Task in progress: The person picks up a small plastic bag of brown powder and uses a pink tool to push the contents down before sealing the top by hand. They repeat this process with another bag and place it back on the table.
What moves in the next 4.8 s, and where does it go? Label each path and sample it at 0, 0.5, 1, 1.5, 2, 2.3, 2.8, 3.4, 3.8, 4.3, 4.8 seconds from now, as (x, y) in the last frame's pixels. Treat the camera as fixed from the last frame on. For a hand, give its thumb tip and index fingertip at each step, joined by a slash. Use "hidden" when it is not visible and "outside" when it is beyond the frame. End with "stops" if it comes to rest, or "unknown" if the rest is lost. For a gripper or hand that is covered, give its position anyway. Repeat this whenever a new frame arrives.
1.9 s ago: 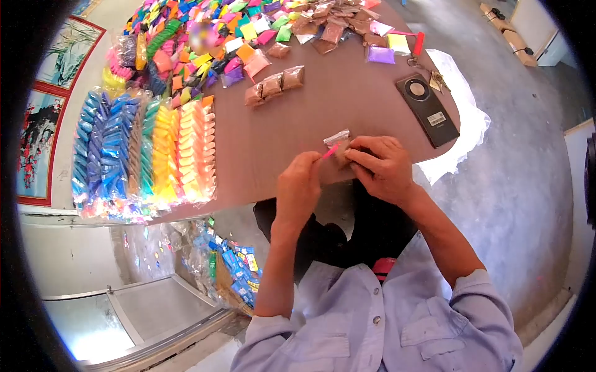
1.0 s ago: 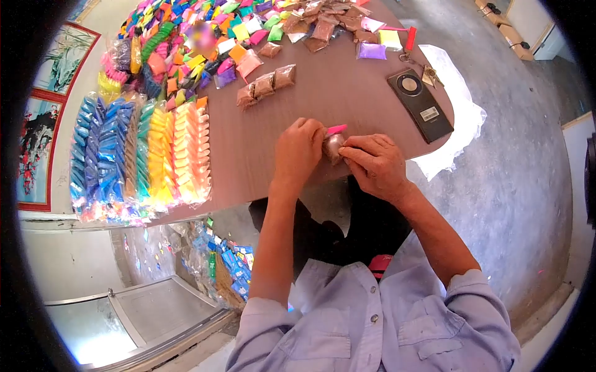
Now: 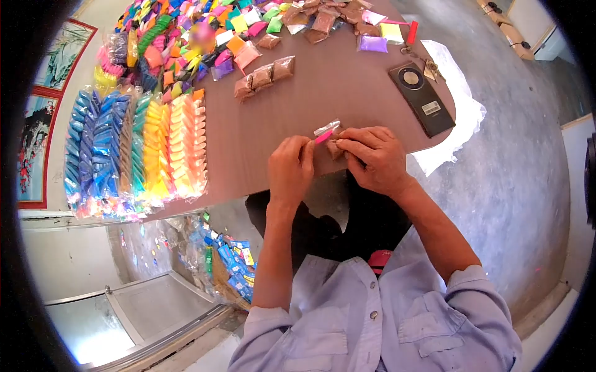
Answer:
thin pink tool: (322, 138) (297, 129) (295, 129) (293, 128) (302, 131) (304, 130) (320, 132) (326, 127) (336, 124) (329, 131) (326, 136)
left hand: (311, 143)/(308, 144) (293, 140)/(290, 139) unknown
right hand: (350, 154)/(344, 144) (331, 181)/(315, 171) unknown

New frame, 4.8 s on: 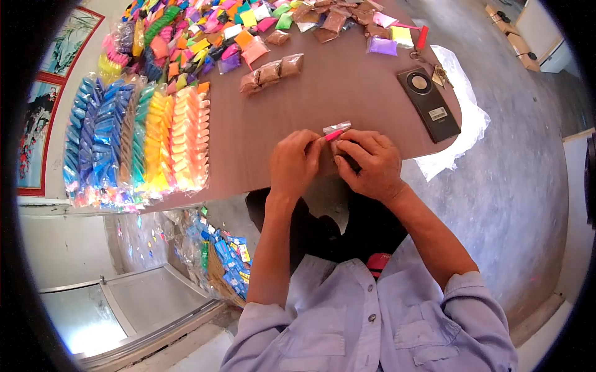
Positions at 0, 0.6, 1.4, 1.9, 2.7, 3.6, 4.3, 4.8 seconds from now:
thin pink tool: (332, 136) (317, 132) (335, 139) (329, 139) (328, 182) (309, 163) (325, 145) (319, 144)
left hand: (320, 139)/(316, 140) (311, 137)/(308, 139) (326, 144)/(322, 148) (320, 146)/(317, 150) (315, 184)/(310, 182) (301, 172)/(298, 175) (318, 154)/(314, 157) (312, 151)/(308, 157)
right hand: (341, 158)/(342, 144) (343, 155)/(342, 144) (342, 153)/(344, 142) (341, 155)/(344, 140) (345, 146)/(347, 136) (345, 144)/(344, 135) (339, 148)/(342, 139) (338, 150)/(345, 141)

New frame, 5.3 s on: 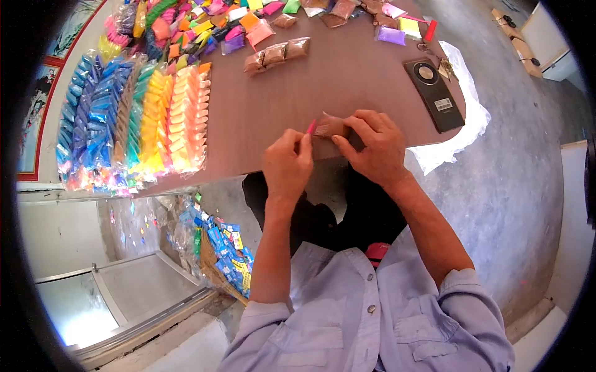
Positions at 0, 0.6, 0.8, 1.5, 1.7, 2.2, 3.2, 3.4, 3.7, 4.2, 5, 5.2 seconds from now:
small clear bag of brown powder: (332, 126) (331, 128) (332, 128) (336, 127) (344, 131) (341, 130) (332, 128) (333, 127) (331, 127) (329, 127) (327, 134) (327, 136)
thin pink tool: (311, 127) (304, 128) (336, 130) (322, 115) (344, 121) (340, 116) (312, 125) (326, 131) (306, 126) (277, 127) (299, 123) (293, 114)
left hand: (307, 134)/(303, 139) (302, 136)/(299, 143) (331, 138)/(325, 144) (320, 121)/(311, 127) (340, 123)/(330, 128) (339, 118)/(329, 123) (309, 134)/(303, 139) (322, 141)/(316, 144) (305, 137)/(300, 143) (275, 136)/(272, 143) (293, 131)/(290, 137) (288, 120)/(283, 124)
right hand: (341, 137)/(350, 123) (341, 141)/(348, 122) (343, 143)/(350, 124) (344, 142)/(352, 126) (344, 142)/(352, 127) (344, 143)/(352, 126) (342, 143)/(350, 126) (342, 143)/(349, 127) (341, 142)/(348, 127) (339, 142)/(347, 130) (337, 129)/(335, 113) (339, 131)/(330, 113)

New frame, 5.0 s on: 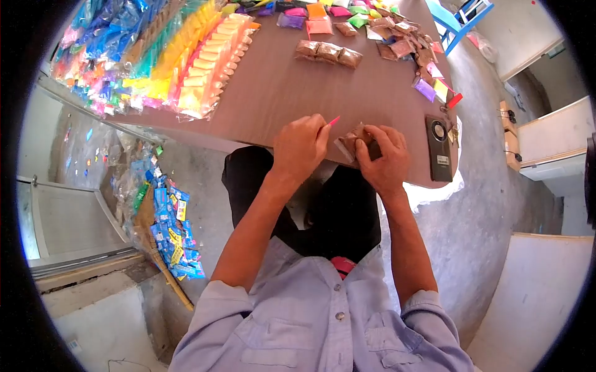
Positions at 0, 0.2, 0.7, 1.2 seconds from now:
small clear bag of brown powder: (352, 142) (352, 144) (357, 140) (364, 120)
thin pink tool: (332, 122) (331, 112) (316, 137) (284, 91)
left hand: (324, 126)/(317, 129) (325, 114)/(317, 115) (307, 143)/(300, 144) (277, 98)/(272, 101)

